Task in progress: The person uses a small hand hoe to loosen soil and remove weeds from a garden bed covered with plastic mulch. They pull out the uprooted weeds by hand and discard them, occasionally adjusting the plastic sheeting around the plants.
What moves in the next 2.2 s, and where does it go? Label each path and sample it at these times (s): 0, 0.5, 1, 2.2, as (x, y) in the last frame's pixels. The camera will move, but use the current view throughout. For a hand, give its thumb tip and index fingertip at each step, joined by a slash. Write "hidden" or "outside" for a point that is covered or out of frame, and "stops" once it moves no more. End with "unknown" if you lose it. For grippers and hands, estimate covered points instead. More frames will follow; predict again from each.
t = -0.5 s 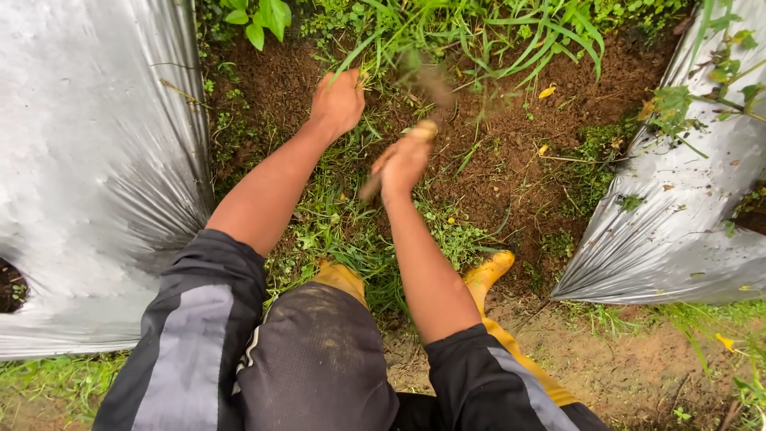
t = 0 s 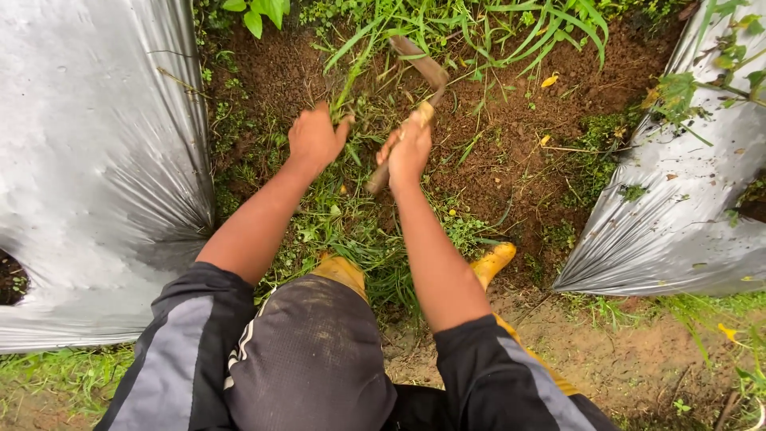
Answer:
small hand hoe with wooden handle: (423, 114) (396, 128) (411, 110) (392, 91)
bunch of long green weeds: (347, 89) (347, 145) stops
left hand: (343, 126)/(330, 120) (336, 174)/(327, 170) stops
right hand: (412, 117)/(397, 127) (392, 132)/(386, 143) (403, 113)/(395, 125) (386, 94)/(388, 108)

